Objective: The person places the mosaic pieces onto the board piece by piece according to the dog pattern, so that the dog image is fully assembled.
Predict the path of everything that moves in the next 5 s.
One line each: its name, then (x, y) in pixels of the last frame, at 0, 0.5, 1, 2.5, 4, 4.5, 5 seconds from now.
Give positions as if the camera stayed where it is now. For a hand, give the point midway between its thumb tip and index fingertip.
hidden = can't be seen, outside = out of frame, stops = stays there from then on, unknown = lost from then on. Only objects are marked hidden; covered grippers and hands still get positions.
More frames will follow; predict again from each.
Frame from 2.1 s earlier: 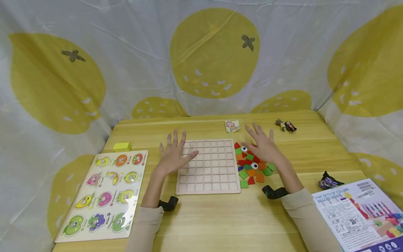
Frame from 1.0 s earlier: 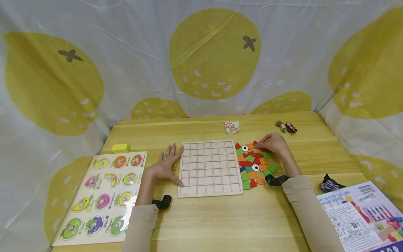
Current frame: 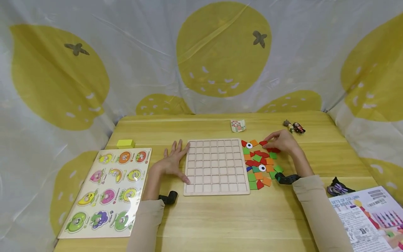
red quarter-circle tile: (263, 143) (225, 142) (215, 142) stops
orange square tile: (254, 143) (254, 143) (254, 143) (256, 142) (210, 145) (207, 144) (207, 144)
right hand: (260, 144) (222, 142) (212, 144) (252, 143) (208, 145) (204, 144) (205, 142)

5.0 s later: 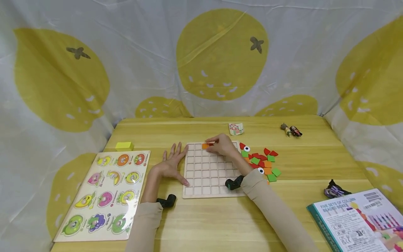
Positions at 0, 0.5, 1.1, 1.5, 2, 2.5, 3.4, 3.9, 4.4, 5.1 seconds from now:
red quarter-circle tile: (242, 146) (242, 146) (247, 144) (246, 143) (247, 144) (246, 142) (198, 147) stops
red quarter-circle tile: (266, 151) (266, 151) (266, 151) (266, 151) (266, 151) (266, 151) (266, 151) (266, 151) (266, 151) (261, 146)
right hand: (203, 145) (242, 146) (245, 144) (242, 144) (242, 145) (243, 144) (194, 146) (209, 140) (266, 147) (256, 144)

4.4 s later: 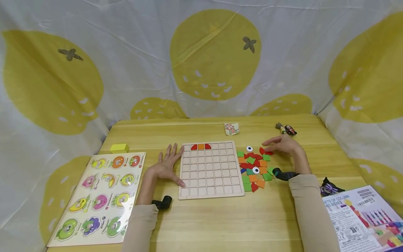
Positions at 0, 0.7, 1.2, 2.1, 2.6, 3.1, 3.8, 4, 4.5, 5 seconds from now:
red quarter-circle tile: (262, 150) (255, 145) (254, 143) (188, 154) stops
white eye tile: (249, 148) (249, 148) (249, 148) (249, 148) (249, 148) (249, 148) (249, 148) (249, 148) (248, 145) (227, 146)
right hand: (261, 146) (251, 144) (252, 144) (186, 154) (184, 154) (183, 154) (224, 143) (242, 146) (242, 146) (223, 148)

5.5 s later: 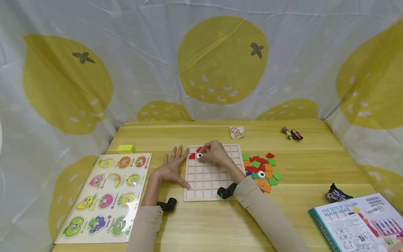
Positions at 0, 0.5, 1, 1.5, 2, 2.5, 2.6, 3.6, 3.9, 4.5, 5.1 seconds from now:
green square tile: (246, 157) (246, 157) (246, 157) (246, 157) (246, 153) (246, 153) (247, 152) (191, 162) stops
right hand: (196, 157) (195, 156) (195, 155) (239, 150) (244, 151) (245, 154) (244, 153) (188, 163) (187, 163) (244, 159) (250, 156)

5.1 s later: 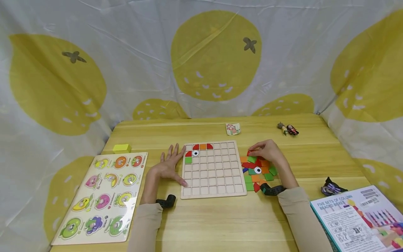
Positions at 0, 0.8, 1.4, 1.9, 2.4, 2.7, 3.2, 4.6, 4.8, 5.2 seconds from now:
red quarter-circle tile: (250, 153) (251, 152) (244, 147) (244, 146) (190, 165) stops
right hand: (246, 152) (251, 152) (243, 148) (239, 147) (187, 167) (183, 168) (182, 168) (248, 159) (252, 155) (251, 151)

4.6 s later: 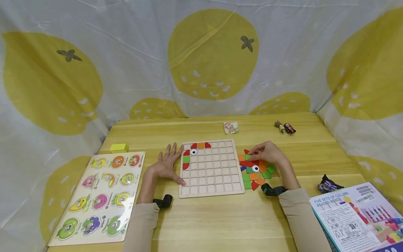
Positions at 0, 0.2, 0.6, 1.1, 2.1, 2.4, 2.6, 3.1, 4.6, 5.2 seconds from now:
red triangle tile: (246, 151) (246, 151) (246, 151) (244, 147) (204, 152) (200, 153) (201, 153) (201, 153) (201, 153) hidden
red quarter-circle tile: (257, 155) (257, 155) (257, 155) (257, 155) (257, 155) (257, 155) (257, 155) (257, 155) (252, 150) (201, 158)
right hand: (246, 157) (250, 154) (249, 150) (239, 147) (200, 152) (196, 154) (196, 153) (209, 147) (250, 151) (198, 159)

